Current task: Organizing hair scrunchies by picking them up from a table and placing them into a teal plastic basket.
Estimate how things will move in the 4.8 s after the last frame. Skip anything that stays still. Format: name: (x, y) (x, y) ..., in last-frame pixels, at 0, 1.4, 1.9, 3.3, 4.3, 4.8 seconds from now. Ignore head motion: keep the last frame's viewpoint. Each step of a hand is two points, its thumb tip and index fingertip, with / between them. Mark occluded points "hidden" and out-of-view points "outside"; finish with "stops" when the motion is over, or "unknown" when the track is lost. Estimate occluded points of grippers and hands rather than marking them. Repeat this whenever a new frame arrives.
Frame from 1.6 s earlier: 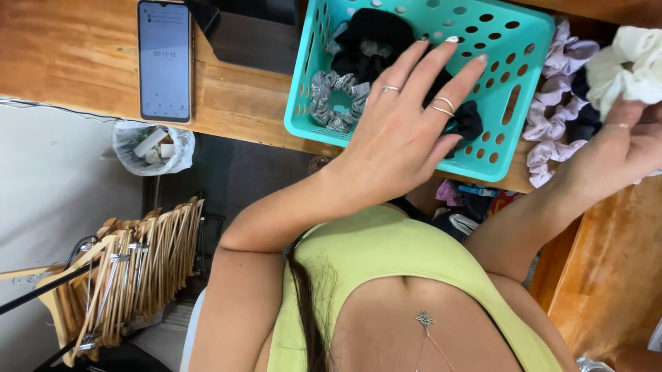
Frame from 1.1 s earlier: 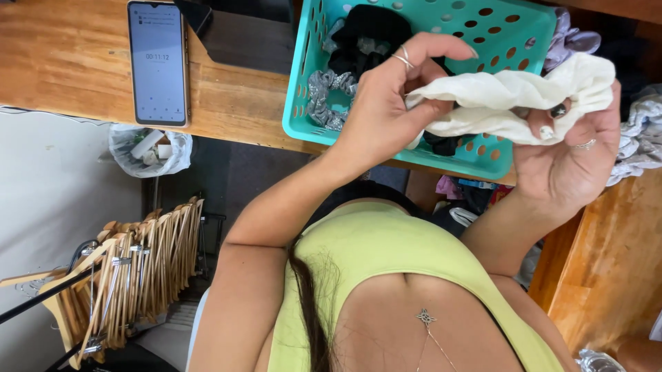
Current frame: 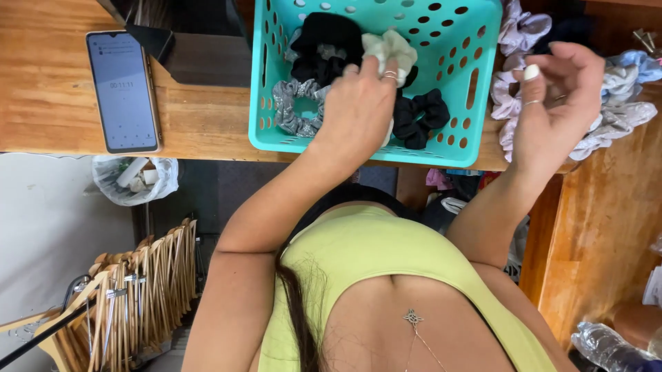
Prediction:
dusty pink satin scrunchie: (522, 31) (477, 97) (451, 54) (443, 41) stops
pale pink patterned scrunchie: (506, 95) hidden hidden (487, 113) (402, 69) (402, 69)
light pink scrunchie: (508, 137) (508, 137) (508, 137) hidden (529, 131) (546, 101)
left hand: (374, 93)/(390, 61) (396, 95)/(393, 33) (405, 104)/(424, 62) (448, 121)/(441, 44) (358, 76)/(366, 37) (408, 97)/(407, 49)
right hand: (535, 62)/(552, 51) (534, 110)/(538, 71) (476, 66)/(477, 52) (519, 137)/(523, 101) (507, 135)/(522, 133) (567, 123)/(579, 112)

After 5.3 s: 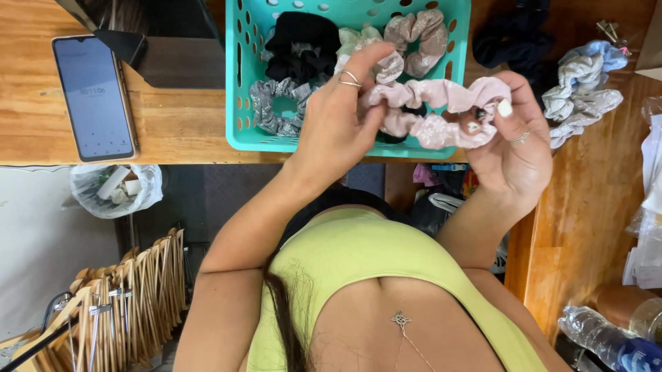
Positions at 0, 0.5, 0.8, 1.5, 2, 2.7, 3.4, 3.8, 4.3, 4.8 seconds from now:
light pink scrunchie: (440, 112) (412, 112) (420, 107) stops
black fabric scrunchie: (509, 39) (509, 39) (515, 38) (477, 125) (374, 96) (313, 86) (275, 91) stops
navy black scrunchie: (539, 78) (539, 78) (539, 78) (539, 78) (539, 78) (531, 86) (531, 69) (438, 120) (395, 105) (389, 103)
left hand: (374, 107)/(387, 52) (386, 119)/(383, 95) (382, 92)/(377, 81) (432, 152)/(420, 65) (312, 83)/(310, 77) (294, 89)/(296, 61) (344, 84)/(335, 74) (410, 143)/(380, 39) (341, 108)/(335, 76) (368, 107)/(357, 77)
right hand: (499, 110)/(497, 83) (446, 99)/(452, 86) (521, 67)/(538, 38) (497, 132)/(505, 111) (489, 92)/(490, 83) (538, 97)/(550, 80) (560, 87)/(582, 70) (486, 127)/(481, 103) (437, 100)/(455, 80) (520, 67)/(532, 57)

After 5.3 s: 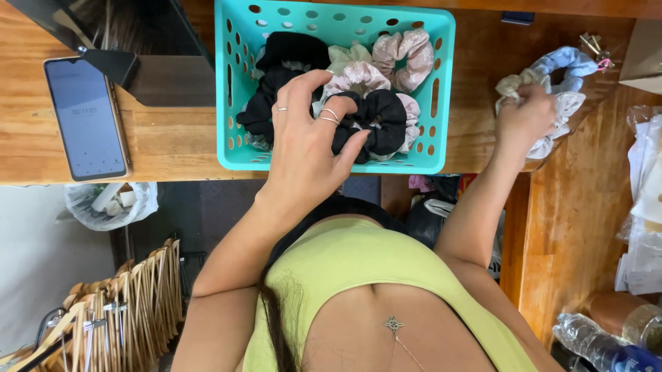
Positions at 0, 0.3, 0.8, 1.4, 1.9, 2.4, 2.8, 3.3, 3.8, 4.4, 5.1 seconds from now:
ivory shimmery scrunchie: (520, 89) (460, 104) (373, 121) (302, 56) (282, 60) stops
beige velvet scrunchie: (559, 119) (559, 119) (559, 119) (517, 107) (438, 121) (392, 96) (363, 61) stops
light blue scrunchie: (564, 68) (564, 68) (564, 68) (564, 68) (564, 68) (564, 68) (564, 68) (505, 75) (409, 158) (426, 138) (417, 114)
left hand: (363, 130)/(349, 109) (395, 137)/(370, 51) (337, 90)/(345, 93) (300, 73)/(297, 30) (410, 149)/(400, 62) (339, 99)/(340, 74) (348, 105)/(333, 56) (366, 140)/(365, 134) (385, 155)/(390, 142) (382, 171)/(394, 133) (324, 129)/(324, 124)
right hand: (516, 106)/(518, 92) (506, 130)/(524, 107) (441, 113)/(447, 86) (486, 121)/(514, 114) (467, 139)/(477, 117) (438, 93)/(469, 76) (505, 50)/(518, 30) (507, 91)/(510, 82) (442, 167)/(442, 146) (458, 140)/(482, 121) (452, 78)/(457, 70)

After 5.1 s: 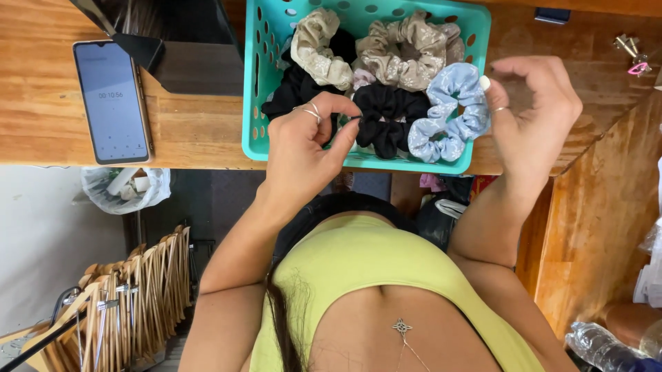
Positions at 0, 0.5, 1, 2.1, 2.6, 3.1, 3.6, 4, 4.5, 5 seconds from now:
navy black scrunchie: (390, 118) (390, 118) (390, 118) (390, 118) (390, 118) (390, 118) (399, 116) (419, 117) (437, 138) (585, 109)
ivory shimmery scrunchie: (320, 49) (331, 48) (415, 114) (516, 65) (507, 66) stops
light blue scrunchie: (451, 112) (451, 111) (452, 133) (458, 106) (451, 123) (570, 104) (493, 104) (476, 104) stops
left hand: (353, 123)/(354, 117) (325, 91)/(326, 63) (389, 95)/(390, 85) (423, 121)/(421, 127) (426, 111)/(443, 102) (412, 111)/(418, 58) (387, 149)/(377, 114) (404, 114)/(408, 107) (397, 156)/(387, 115) (396, 143)/(393, 93)
right hand: (490, 76)/(496, 67) (473, 117)/(477, 112) (417, 154)/(449, 65) (513, 96)/(504, 85) (451, 132)/(469, 105) (606, 112)/(640, 116) (508, 104)/(519, 89) (418, 148)/(434, 85) (536, 133)/(541, 118) (603, 104)/(596, 126)

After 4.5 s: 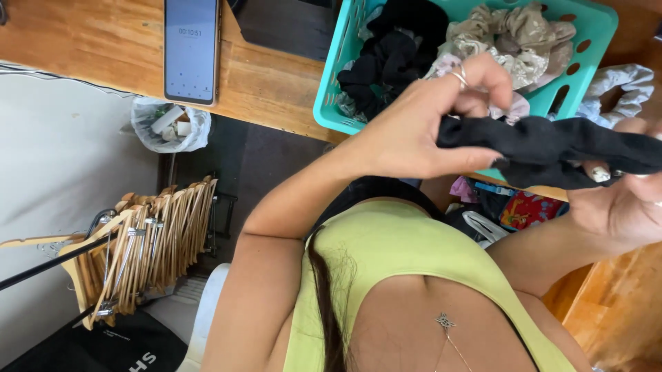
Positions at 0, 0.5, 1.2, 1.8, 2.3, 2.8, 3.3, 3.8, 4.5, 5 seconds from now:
pale pink patterned scrunchie: (445, 67) (445, 67) (445, 67) (445, 67) (445, 67) (445, 67) (445, 67) (445, 67) (471, 78) (530, 135)
light pink scrunchie: (514, 106) (514, 106) (514, 106) (514, 106) (514, 106) (501, 118) (553, 119) (592, 136) (658, 87) outside
navy black scrunchie: (548, 148) outside outside stops
beige velvet scrunchie: (502, 46) (502, 46) (515, 52) (535, 102) outside outside outside stops
left hand: (494, 157)/(500, 111) (478, 143)/(495, 89) (458, 133)/(486, 57) (501, 95)/(515, 73) (476, 123)/(500, 77) (431, 99)/(440, 102) (502, 97)/(502, 100) (487, 103)/(511, 79) (448, 65)/(449, 68) (491, 106)/(485, 100)
right hand: (637, 166)/(649, 151) outside (540, 84)/(524, 67) (569, 141)/(564, 106) outside (641, 137)/outside (517, 116)/(540, 92) (627, 141)/outside (626, 110)/(658, 96) (569, 139)/(594, 114)

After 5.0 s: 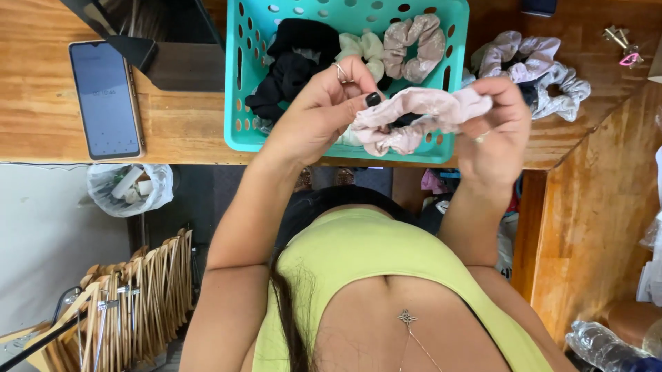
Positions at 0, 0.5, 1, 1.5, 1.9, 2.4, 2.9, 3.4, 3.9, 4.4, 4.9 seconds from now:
white scrunchie: (336, 130) (336, 130) (336, 130) (336, 130) (336, 130) (336, 130) (336, 130) (337, 131) (373, 113) (388, 109) (646, 71)
pale pink patterned scrunchie: (419, 119) (594, 72) (546, 68) (532, 65) stops
black fabric scrunchie: (280, 87) (280, 87) (299, 75) (377, 102) (390, 117) (467, 108) (534, 53) (526, 54) stops
left hand: (375, 101)/(371, 98) (336, 99)/(328, 69) (297, 110)/(299, 111) (352, 82)/(372, 84) (343, 85)/(351, 79) (361, 111)/(362, 47) (298, 108)/(317, 104) (311, 117)/(318, 125) (364, 102)/(373, 99) (325, 108)/(330, 57) (336, 94)/(343, 74)
right hand: (462, 115)/(475, 89) (623, 90)/(656, 94) (527, 89)/(543, 70) (409, 114)/(436, 38) (483, 103)/(468, 75) (514, 108)/(551, 97) (514, 76)/(509, 56) (471, 84)/(473, 76) (402, 122)/(433, 47) (480, 109)/(492, 74) (639, 88)/(660, 85)

